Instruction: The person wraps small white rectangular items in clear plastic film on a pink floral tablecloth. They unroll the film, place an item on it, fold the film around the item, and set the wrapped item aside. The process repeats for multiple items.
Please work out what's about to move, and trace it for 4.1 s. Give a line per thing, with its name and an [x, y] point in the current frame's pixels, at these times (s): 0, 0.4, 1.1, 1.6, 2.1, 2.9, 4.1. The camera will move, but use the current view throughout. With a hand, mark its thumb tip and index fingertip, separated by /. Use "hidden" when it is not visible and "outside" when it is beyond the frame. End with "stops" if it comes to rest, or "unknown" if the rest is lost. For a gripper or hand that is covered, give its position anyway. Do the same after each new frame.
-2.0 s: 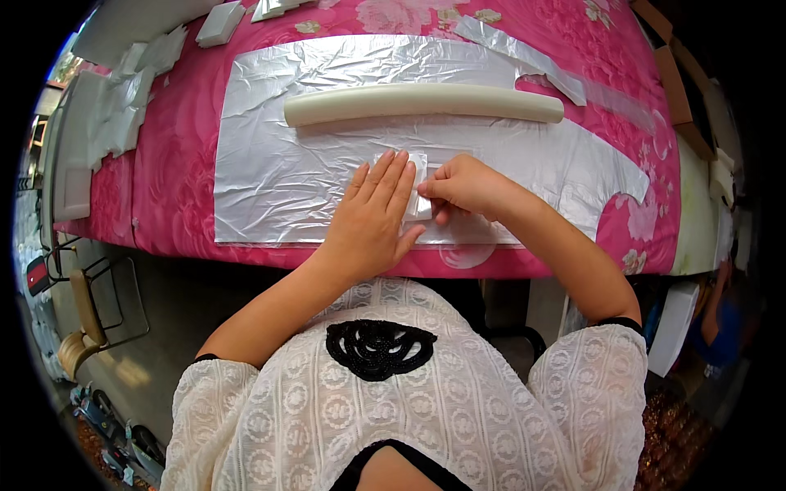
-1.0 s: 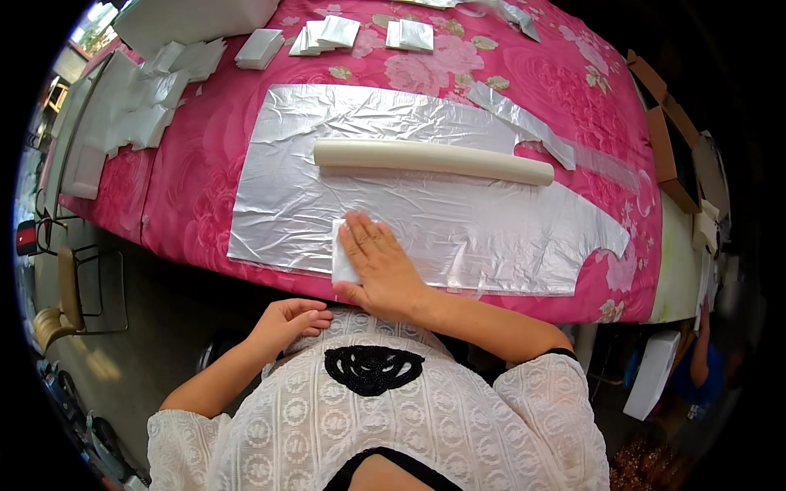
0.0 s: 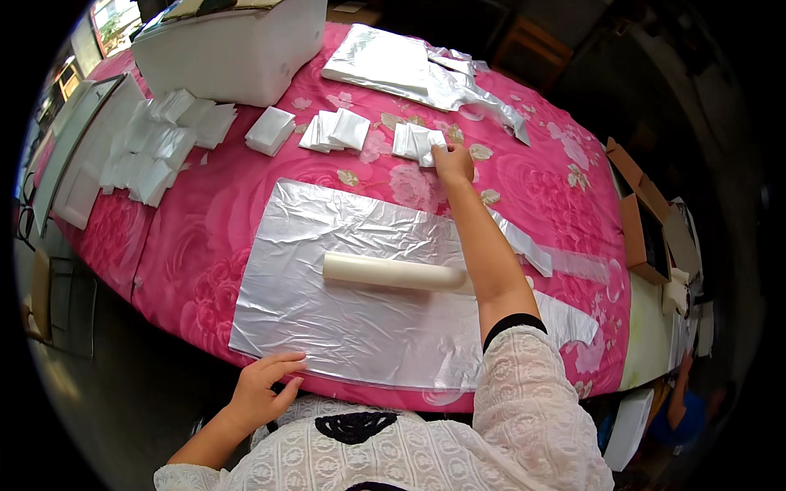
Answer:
white plastic tube: [430, 276] [426, 276] [428, 329] [446, 338] [471, 336] [473, 337] [478, 338]
thin clear plastic sheet: [393, 297] [393, 297] [393, 297] [393, 297] [393, 297] [465, 319] [387, 302]
left hand: [298, 382]/[302, 366] [316, 377]/[324, 360] [410, 343]/[423, 302] [410, 326]/[443, 316] [450, 320]/[475, 312] [452, 317]/[477, 314] [310, 299]/[311, 302]
right hand: [432, 146]/[446, 148] [424, 250]/[431, 229] [516, 250]/[527, 252] [572, 283]/[586, 275] [571, 328]/[582, 317] [587, 327]/[592, 329] [448, 417]/[468, 411]

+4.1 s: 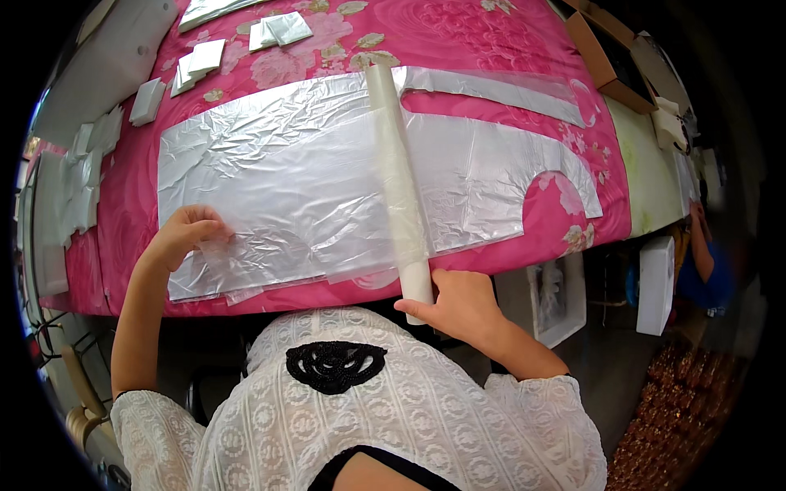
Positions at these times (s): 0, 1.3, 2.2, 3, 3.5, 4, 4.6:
white plastic tube: [400, 193] [407, 196] [407, 196] [407, 196] [407, 196] [407, 196] [302, 226]
thin clear plastic sheet: [332, 196] [327, 173] [307, 180] [307, 180] [307, 180] [307, 180] [261, 193]
left hand: [217, 222]/[221, 225] [386, 210]/[382, 164] [394, 205]/[388, 162] [333, 170]/[298, 128] unknown
right hand: [402, 303]/[432, 290] [413, 77]/[395, 100] [172, 220]/[180, 170] [378, 71]/[381, 43] [374, 54]/[361, 39] [522, 108]/[536, 86] [257, 267]/[240, 246]

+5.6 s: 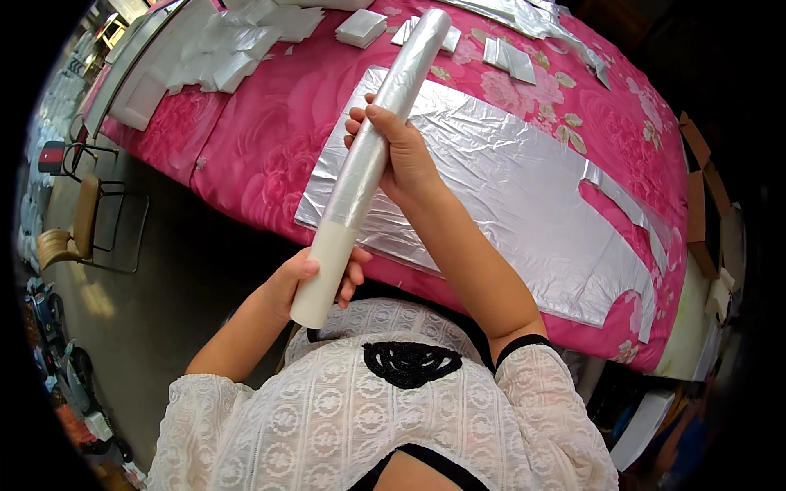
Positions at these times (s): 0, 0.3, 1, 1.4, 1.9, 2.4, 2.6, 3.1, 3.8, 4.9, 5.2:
white plastic tube: [366, 166] [401, 162] [411, 215] [400, 230] [352, 267] [471, 215] [473, 209] [584, 193] [512, 135] stops
thin clear plastic sheet: [387, 117] [423, 112] [432, 187] [421, 205] [522, 184] [463, 188] [470, 184] [469, 198] [459, 203] [470, 180] [467, 182]
left hand: [332, 259]/[364, 244] [379, 262]/[389, 245] [371, 258]/[376, 279] [362, 282]/[365, 290] [291, 307]/[304, 294] [430, 264]/[460, 225] [437, 304]/[459, 243] [435, 315]/[470, 259] [428, 295]/[460, 276] [460, 221]/[459, 172] [457, 254]/[468, 201]
right hand: [368, 109]/[373, 100] [403, 120]/[401, 108] [500, 115]/[496, 115] [481, 145]/[480, 154] [587, 146]/[585, 153] [514, 127]/[512, 131] [524, 124]/[527, 120] [570, 200]/[580, 176] [509, 142]/[505, 115] [482, 202]/[482, 216] [479, 213]/[489, 202]

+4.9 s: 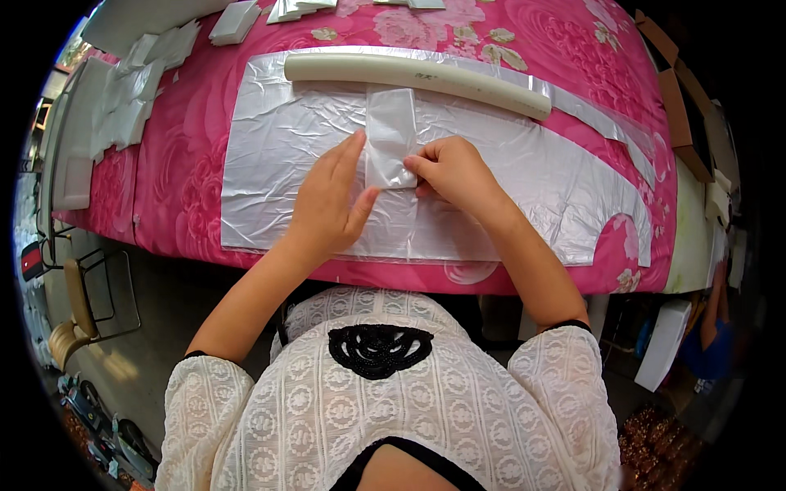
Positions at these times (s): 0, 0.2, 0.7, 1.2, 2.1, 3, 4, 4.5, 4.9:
white plastic tube: [421, 75] [421, 75] [421, 75] [421, 75] [421, 75] [421, 75] [421, 75] [454, 126] [496, 184]
thin clear plastic sheet: [391, 139] [389, 141] [391, 140] [389, 215] [389, 169] [343, 188] outside stops
left hand: [382, 194]/[365, 139] [396, 226]/[389, 165] [377, 190]/[379, 175] [373, 275]/[383, 213] [402, 205]/[386, 141] [311, 285]/[317, 269] [300, 265]/[296, 237] [405, 229]/[415, 177] [503, 260]/[507, 210]
right hand: [407, 161]/[415, 175] [408, 175]/[418, 157] [425, 161]/[399, 138] [415, 222]/[396, 211] [398, 172]/[414, 188] [308, 217]/[314, 158] [433, 5]/outside [483, 188]/[493, 151] [597, 199]/[605, 180]

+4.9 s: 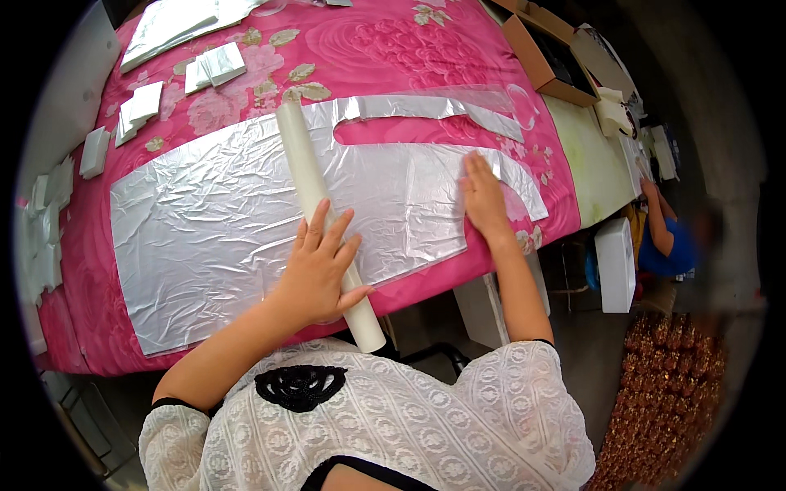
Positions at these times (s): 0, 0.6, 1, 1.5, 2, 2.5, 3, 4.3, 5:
white plastic tube: [322, 225] [339, 230] [341, 231] [336, 234] [345, 230] [352, 231] [354, 228] [327, 235] [147, 277]
thin clear plastic sheet: [301, 215] [301, 215] [310, 213] [281, 229] [274, 230] [273, 222] [268, 216] [234, 236] [132, 255]
left hand: [366, 287]/[353, 239] [377, 289]/[367, 248] [383, 286]/[375, 240] [206, 266]/[206, 265] [246, 243]/[252, 208] [333, 243]/[322, 193] [337, 246]/[324, 193] [227, 283]/[209, 229] [187, 366]/[162, 351]
right hand: [462, 181]/[465, 159] [510, 170]/[514, 161] [495, 179]/[501, 180] [354, 327]/[381, 310] [362, 335]/[382, 325] [366, 293]/[384, 288] [404, 78]/[385, 80] [299, 266]/[280, 236] [143, 296]/[126, 270]

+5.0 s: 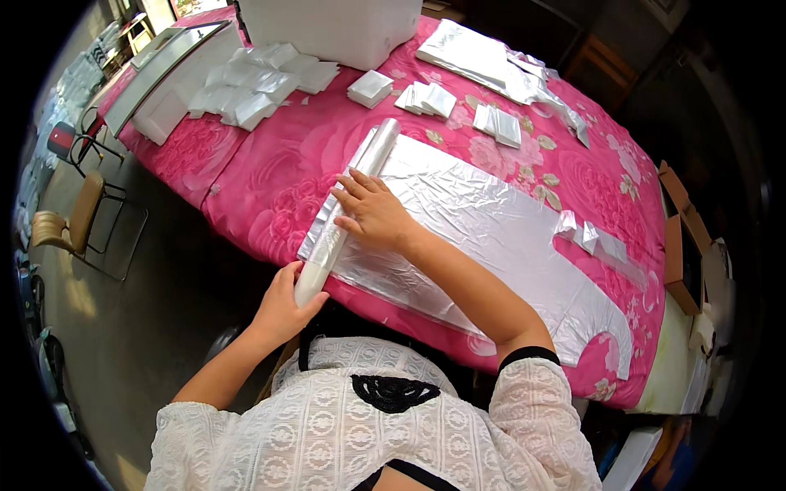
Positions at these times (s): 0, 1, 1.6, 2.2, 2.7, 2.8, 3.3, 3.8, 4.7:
white plastic tube: [344, 209] [386, 237] [381, 286] [357, 317] [433, 259] [437, 257] [441, 262] [471, 256] [479, 184]
thin clear plastic sheet: [356, 184] [414, 197] [410, 258] [491, 239] [455, 244] [456, 243] [455, 238] [446, 248] [448, 256]
left hand: [320, 295]/[302, 265] [366, 266]/[373, 274] [361, 314]/[360, 320] [306, 339]/[314, 325] [418, 310]/[435, 283] [413, 332]/[437, 289] [411, 347]/[444, 304] [404, 344]/[441, 314] [408, 312]/[424, 297]
right hand: [340, 218]/[337, 188] [384, 209]/[391, 208] [460, 203]/[461, 210] [549, 197]/[548, 205] [489, 191]/[494, 200] [488, 190]/[492, 197] [468, 285]/[462, 254] [500, 277]/[495, 245] [449, 299]/[442, 275]

